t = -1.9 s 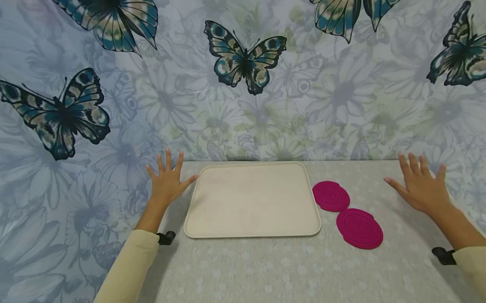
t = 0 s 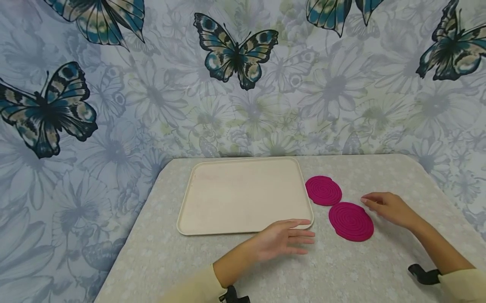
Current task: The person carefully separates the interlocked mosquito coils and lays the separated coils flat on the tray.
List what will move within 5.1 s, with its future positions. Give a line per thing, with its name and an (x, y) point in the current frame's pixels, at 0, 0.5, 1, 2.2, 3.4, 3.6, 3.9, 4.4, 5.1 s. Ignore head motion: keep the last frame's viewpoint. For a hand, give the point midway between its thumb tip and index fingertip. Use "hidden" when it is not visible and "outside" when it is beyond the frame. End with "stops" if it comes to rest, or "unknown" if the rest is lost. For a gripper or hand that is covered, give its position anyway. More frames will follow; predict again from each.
pink spiral mosquito coil: (352, 221) (352, 221) (352, 222) (355, 215) (293, 185) (287, 181) (279, 176) stops
pink spiral mosquito coil: (351, 221) (351, 221) (351, 222) (354, 215) (292, 185) (286, 181) (279, 176) stops
left hand: (299, 222) (318, 227) (322, 225) (322, 224) (270, 189) (263, 183) (256, 176) stops
right hand: (356, 200) (351, 201) (348, 202) (355, 196) (305, 176) (299, 175) (292, 171) stops

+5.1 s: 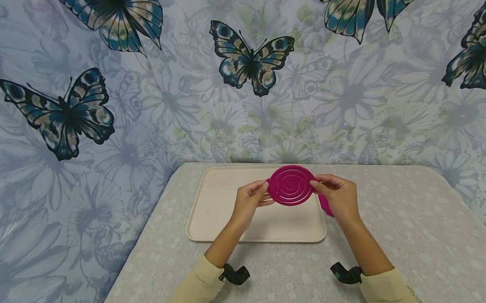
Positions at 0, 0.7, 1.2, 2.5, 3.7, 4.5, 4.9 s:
pink spiral mosquito coil: (291, 185) (291, 187) (291, 190) (293, 197) (291, 199) (287, 203) (286, 205)
pink spiral mosquito coil: (289, 185) (290, 187) (290, 190) (292, 197) (289, 199) (283, 203) (282, 204)
left hand: (265, 183) (265, 184) (265, 185) (268, 188) (270, 193) (274, 200) (276, 200)
right hand: (306, 178) (305, 179) (296, 184) (289, 192) (293, 187) (292, 191) (290, 192)

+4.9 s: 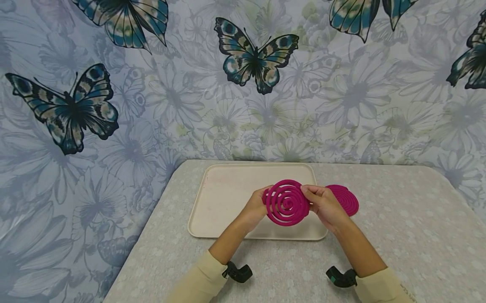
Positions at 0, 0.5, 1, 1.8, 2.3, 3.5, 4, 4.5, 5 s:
pink spiral mosquito coil: (289, 203) (287, 202) (290, 208) (277, 194) (282, 190) (292, 188) (291, 192) (294, 189) (293, 184)
pink spiral mosquito coil: (285, 202) (284, 201) (287, 206) (273, 194) (277, 192) (284, 193) (283, 197) (282, 194) (282, 189)
left hand: (278, 198) (277, 197) (281, 202) (266, 186) (271, 187) (278, 190) (279, 196) (277, 193) (273, 189)
right hand: (293, 190) (294, 185) (293, 188) (280, 202) (279, 202) (292, 194) (290, 198) (290, 194) (297, 187)

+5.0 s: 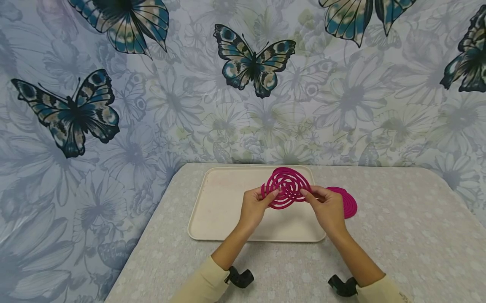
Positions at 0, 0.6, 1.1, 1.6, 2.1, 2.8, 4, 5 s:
pink spiral mosquito coil: (292, 185) (293, 188) (291, 187) (293, 187) (292, 188) (293, 188) (295, 194) (304, 186)
pink spiral mosquito coil: (281, 190) (281, 193) (279, 192) (280, 192) (279, 192) (279, 192) (276, 199) (269, 189)
left hand: (272, 190) (268, 187) (266, 185) (265, 185) (265, 184) (262, 184) (270, 191) (258, 183)
right hand: (296, 189) (297, 186) (294, 185) (297, 185) (297, 186) (299, 185) (292, 186) (307, 179)

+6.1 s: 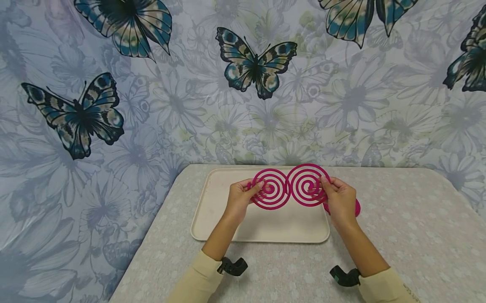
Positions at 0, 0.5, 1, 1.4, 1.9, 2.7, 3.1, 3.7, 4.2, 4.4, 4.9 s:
pink spiral mosquito coil: (308, 185) (309, 184) (306, 178) (298, 177) (283, 176) (262, 180) (260, 180) (262, 181) stops
pink spiral mosquito coil: (270, 189) (270, 186) (264, 185) (248, 183) (234, 179) (224, 183) stops
left hand: (257, 182) (256, 181) (249, 179) (233, 179) (218, 176) (209, 180) (209, 180) (203, 177) (203, 174) (206, 173) (242, 185)
right hand: (314, 177) (315, 179) (313, 174) (303, 172) (287, 170) (266, 177) (263, 176) (266, 174) (277, 174) (283, 173) (304, 176)

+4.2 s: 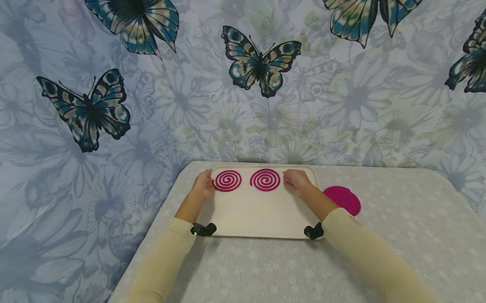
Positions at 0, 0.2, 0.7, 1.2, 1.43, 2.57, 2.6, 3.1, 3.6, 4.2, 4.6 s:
pink interlocked mosquito coil pair: (343, 200) (343, 200) (343, 200) (343, 200) (343, 200) (343, 205) (343, 205) (351, 205) (351, 196) (326, 197) (313, 190)
left hand: (206, 171) (209, 170) (245, 182) (285, 202) (301, 209) (330, 212) (330, 212) (332, 211) (327, 205) (303, 198) (289, 192)
right hand: (279, 172) (285, 171) (306, 173) (332, 178) (339, 179) (335, 182) (335, 182) (344, 185) (349, 180) (328, 177) (315, 177)

